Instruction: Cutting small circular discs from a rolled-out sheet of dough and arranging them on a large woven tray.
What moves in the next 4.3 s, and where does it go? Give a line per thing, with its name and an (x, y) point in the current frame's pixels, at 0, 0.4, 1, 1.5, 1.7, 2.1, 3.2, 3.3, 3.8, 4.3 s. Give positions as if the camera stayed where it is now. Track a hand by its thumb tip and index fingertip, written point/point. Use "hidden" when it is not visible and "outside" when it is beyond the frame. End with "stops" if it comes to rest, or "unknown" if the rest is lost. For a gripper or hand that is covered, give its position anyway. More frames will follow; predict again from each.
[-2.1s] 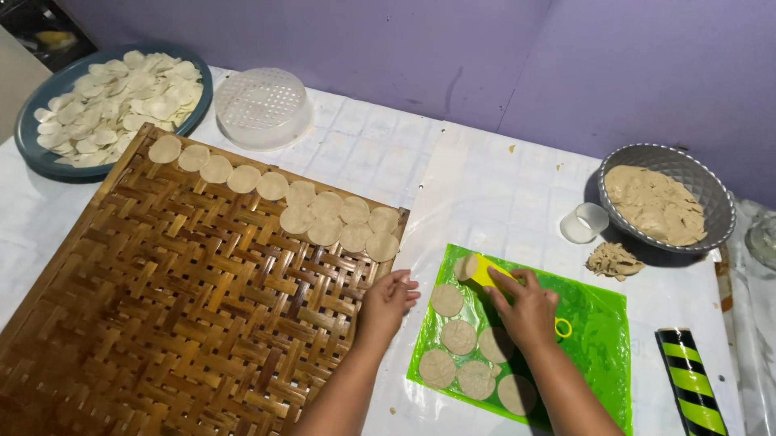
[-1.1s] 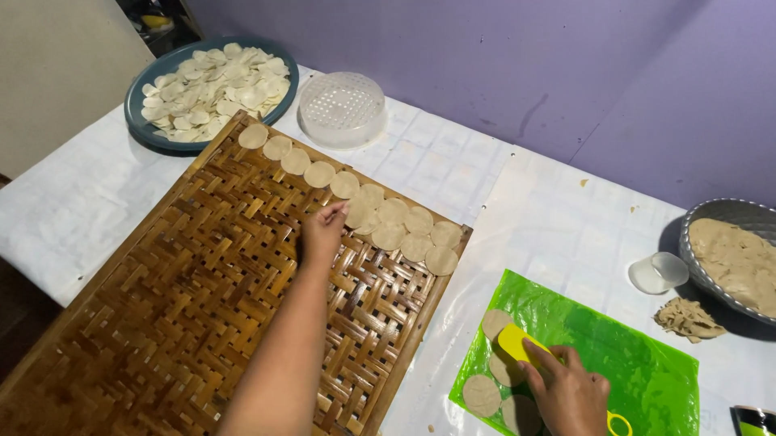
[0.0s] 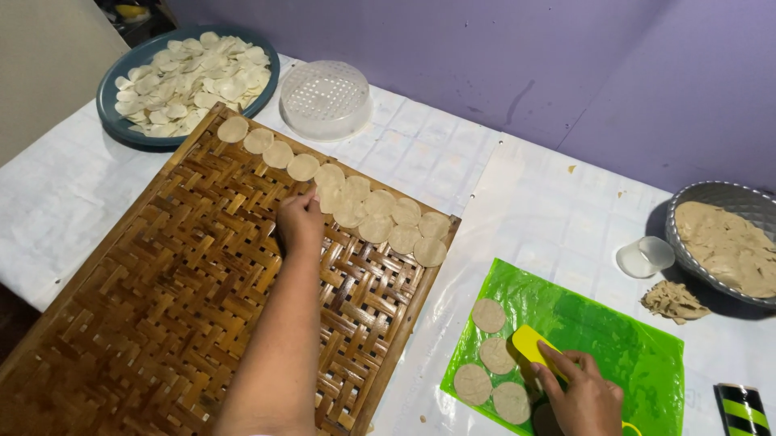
yellow plastic spatula: (531, 344) (621, 369) outside outside (528, 429) (523, 394) (545, 390) (556, 380) (572, 400) (554, 377)
round dough disc: (546, 420) (546, 420) (546, 420) (509, 428) (485, 407) (331, 245) (289, 187) stops
left hand: (319, 198)/(316, 191) (336, 231)/(312, 208) (471, 397)/(475, 374) (500, 407)/(513, 414) (487, 401)/(492, 399) (337, 252)/(338, 249) (286, 194)/(253, 180) (283, 195)/(250, 180) (422, 331)/(417, 306) (469, 361)/(473, 346)
right hand: (536, 370)/(544, 347) (617, 396)/(630, 377) outside outside outside/(534, 425) (527, 422)/(535, 393) (557, 417)/(565, 397) (564, 411)/(571, 385) (576, 424)/(579, 405) (555, 405)/(561, 379)

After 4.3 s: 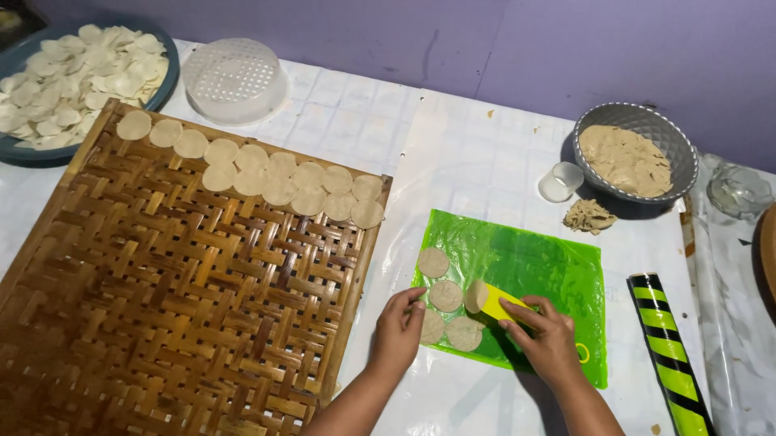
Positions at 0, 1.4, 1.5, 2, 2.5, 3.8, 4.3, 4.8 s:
yellow plastic spatula: (498, 303) hidden hidden (496, 290) (473, 302) hidden hidden hidden
round dough disc: (477, 296) (199, 172) (190, 168) stops
round dough disc: (446, 296) (446, 296) (446, 296) (446, 296) (446, 296) (191, 186) (163, 155) (158, 155)
left hand: (421, 304)/(425, 291) (182, 159)/(180, 157) (171, 154)/(170, 154) (210, 175)/(195, 164) (363, 285)/(364, 267) (175, 178)/(177, 173) (132, 148)/(133, 144) (134, 164)/(103, 147)

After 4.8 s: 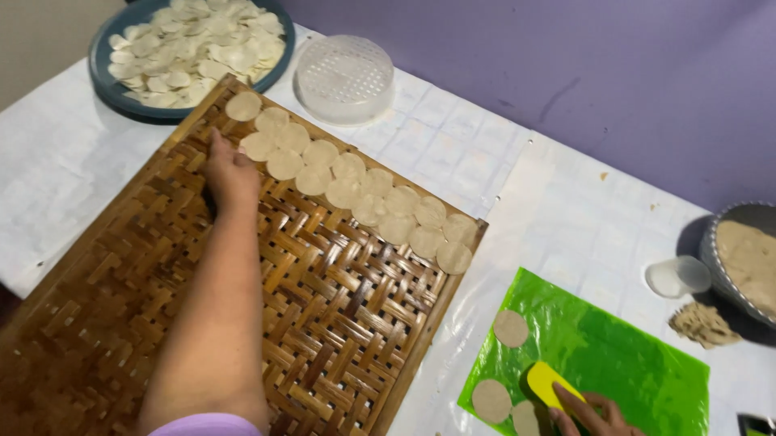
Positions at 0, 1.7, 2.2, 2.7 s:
yellow plastic spatula: hidden (514, 347) (533, 356) (551, 365)
round dough disc: (510, 328) (236, 174) (229, 119) (223, 119)
left hand: (240, 155)/(215, 132) (234, 174)/(237, 173) (218, 115)/(214, 113) (211, 126)/(203, 124)

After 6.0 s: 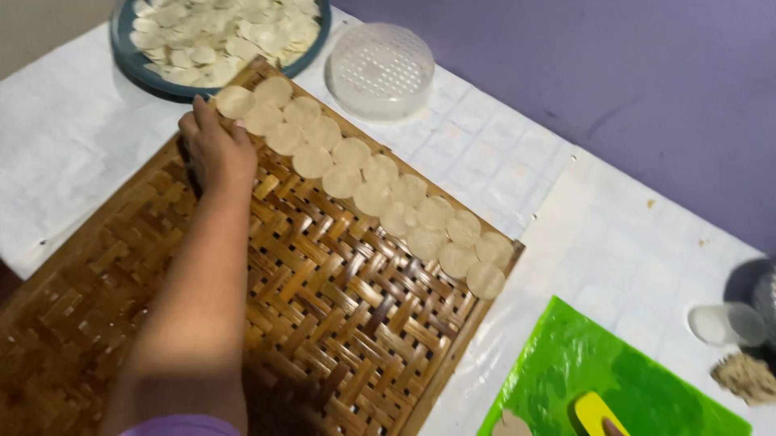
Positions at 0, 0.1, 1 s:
round dough disc: (512, 426) (512, 426) outside
left hand: (238, 125)/(198, 101) (274, 162)/(244, 133) outside

